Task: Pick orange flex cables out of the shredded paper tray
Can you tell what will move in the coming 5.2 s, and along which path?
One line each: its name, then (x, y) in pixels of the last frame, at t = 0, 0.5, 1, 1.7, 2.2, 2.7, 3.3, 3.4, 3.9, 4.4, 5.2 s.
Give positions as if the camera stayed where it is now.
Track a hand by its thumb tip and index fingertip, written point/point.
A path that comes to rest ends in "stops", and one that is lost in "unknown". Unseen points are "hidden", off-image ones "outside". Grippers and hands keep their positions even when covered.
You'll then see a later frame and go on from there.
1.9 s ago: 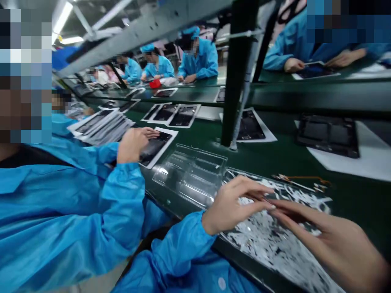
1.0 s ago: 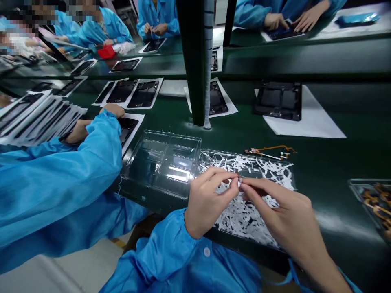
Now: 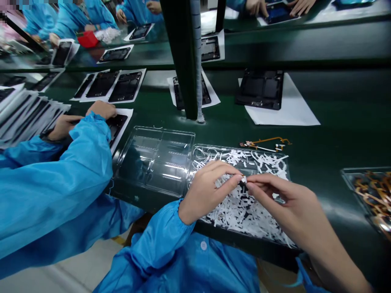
orange flex cable: (245, 182) (249, 181) (245, 182) (235, 174) (248, 188) (271, 204) (251, 183) (251, 183) (244, 176) (242, 172) (237, 171)
left hand: (240, 178)/(244, 176) (243, 184)/(245, 181) (231, 178)/(235, 178) (223, 168)/(232, 164) (234, 183)/(235, 186) (263, 199)/(263, 191) (245, 184)/(251, 185) (245, 185)/(251, 185) (246, 179)/(240, 182) (242, 177)/(239, 159) (234, 178)/(234, 154)
right hand: (249, 187)/(246, 185) (251, 186)/(246, 186) (253, 188)/(248, 187) (251, 198)/(248, 198) (262, 199)/(253, 194) unknown

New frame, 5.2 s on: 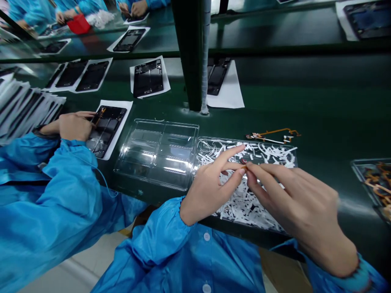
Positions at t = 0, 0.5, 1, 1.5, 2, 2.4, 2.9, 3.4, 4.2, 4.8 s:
orange flex cable: (245, 164) (247, 167) (239, 165) (149, 154) stops
orange flex cable: (276, 131) (276, 131) (276, 131) (257, 136) (259, 132) (271, 111) (255, 186) (264, 180) (244, 176) (245, 176)
left hand: (244, 172)/(244, 146) (246, 174)/(253, 152) (223, 171)/(236, 155) (132, 153)/(134, 146) (137, 163)/(139, 158) (193, 175)/(203, 177) (258, 179)/(252, 171) (254, 188)/(250, 182) (235, 176)/(240, 175) (237, 177)/(241, 177)
right hand: (251, 179)/(249, 168) (255, 178)/(255, 172) (276, 175)/(277, 180) (272, 141)/(274, 142) (269, 126)/(272, 129) (282, 128)/(276, 123) (260, 203)/(246, 198) (260, 180)/(254, 182) (247, 187)/(239, 182) (248, 187)/(239, 183)

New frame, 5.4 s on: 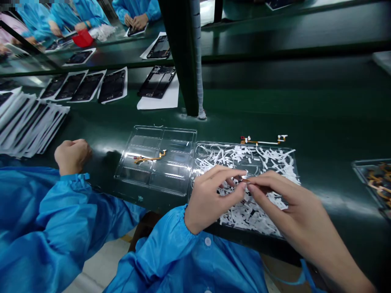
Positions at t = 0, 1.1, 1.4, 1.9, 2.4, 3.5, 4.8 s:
orange flex cable: (245, 181) (245, 181) (250, 177) (246, 178) (252, 189) (264, 186) (244, 178)
left hand: (243, 185)/(246, 175) (239, 181)/(240, 178) (228, 173)/(230, 174) (239, 172)/(244, 176) (246, 190)/(249, 185) (261, 193)/(259, 184) (236, 177)/(240, 174)
right hand: (251, 190)/(243, 185) (247, 183)/(241, 182) (256, 182)/(253, 185) (250, 193)/(248, 195) (251, 194)/(242, 192) (273, 202)/(264, 166) (252, 183)/(252, 188)

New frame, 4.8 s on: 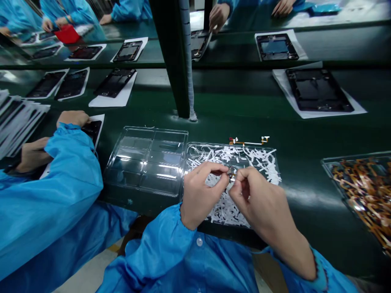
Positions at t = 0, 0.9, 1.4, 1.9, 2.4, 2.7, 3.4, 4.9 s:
orange flex cable: (232, 175) (232, 173) (232, 175) (232, 173) (234, 171) (233, 175) (174, 172) (164, 146)
left hand: (225, 174)/(228, 171) (234, 179)/(236, 166) (227, 180)/(236, 171) (225, 175)/(227, 172) (232, 179)/(235, 166) (231, 182)/(236, 165) (182, 192)/(173, 158) (226, 182)/(218, 160)
right hand: (239, 180)/(239, 184) (239, 178)/(238, 181) (235, 178)/(235, 183) (243, 176)/(240, 180) (242, 187)/(238, 177) (238, 183)/(234, 178) (168, 171)/(168, 172) (274, 166)/(254, 155)

